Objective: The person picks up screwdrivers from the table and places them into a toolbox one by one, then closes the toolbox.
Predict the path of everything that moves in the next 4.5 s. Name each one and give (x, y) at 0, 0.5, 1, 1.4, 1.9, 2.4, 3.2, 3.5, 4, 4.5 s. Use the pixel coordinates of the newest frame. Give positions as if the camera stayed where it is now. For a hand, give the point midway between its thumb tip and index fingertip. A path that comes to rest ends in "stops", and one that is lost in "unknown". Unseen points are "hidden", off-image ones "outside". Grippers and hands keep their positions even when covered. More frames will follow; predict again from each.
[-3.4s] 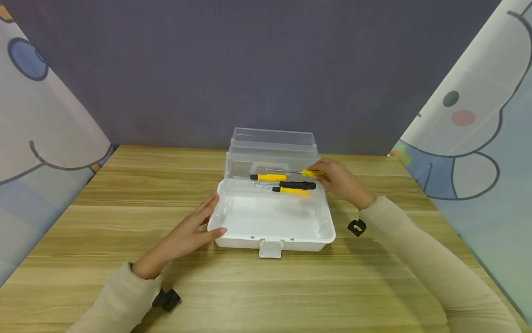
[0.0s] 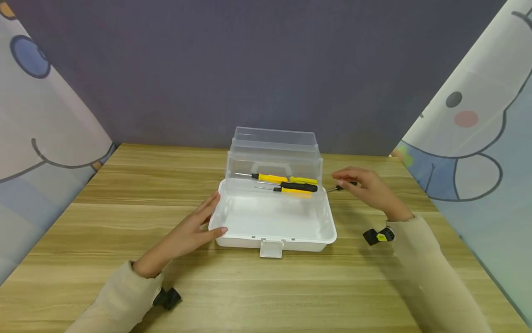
small black screwdriver: (339, 188) (339, 188) (339, 187) (339, 187) (339, 187) (338, 187) (344, 188) (346, 183) (354, 175) (357, 168)
right hand: (339, 181) (345, 185) (345, 189) (345, 190) (344, 190) (341, 189) (350, 192) (354, 187) (364, 180) (366, 172)

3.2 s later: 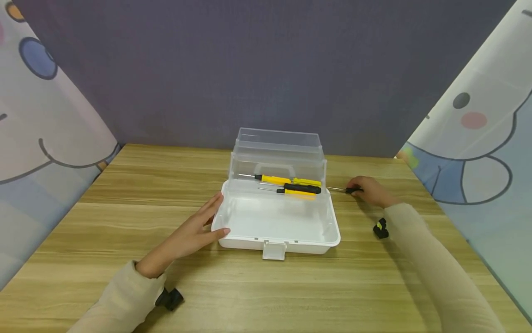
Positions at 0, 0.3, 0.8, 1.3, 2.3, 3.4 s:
small black screwdriver: (347, 190) (350, 185) (358, 177) (361, 170) (331, 169) (293, 171)
right hand: (354, 194) (358, 189) (369, 182) (371, 174) (339, 172) (300, 173)

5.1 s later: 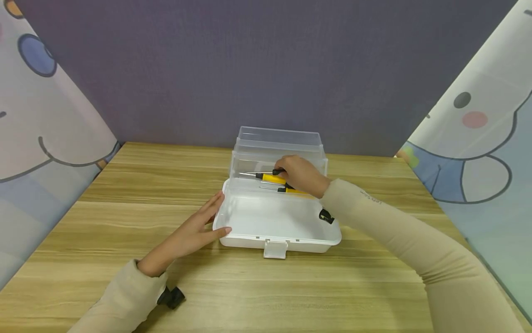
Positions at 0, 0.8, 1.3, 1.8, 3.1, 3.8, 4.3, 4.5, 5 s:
left hand: (223, 214) (223, 215) (223, 215) (222, 213) (223, 192) (224, 184) stops
right hand: (277, 176) (276, 175) (285, 174) (317, 176) (327, 194) stops

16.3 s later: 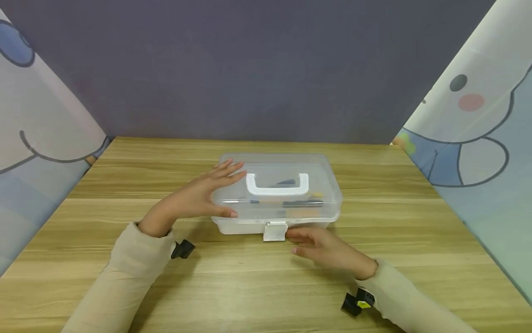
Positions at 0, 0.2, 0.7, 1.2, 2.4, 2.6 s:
right hand: (288, 245) (290, 248) (289, 257) (290, 247) (289, 232) (288, 234)

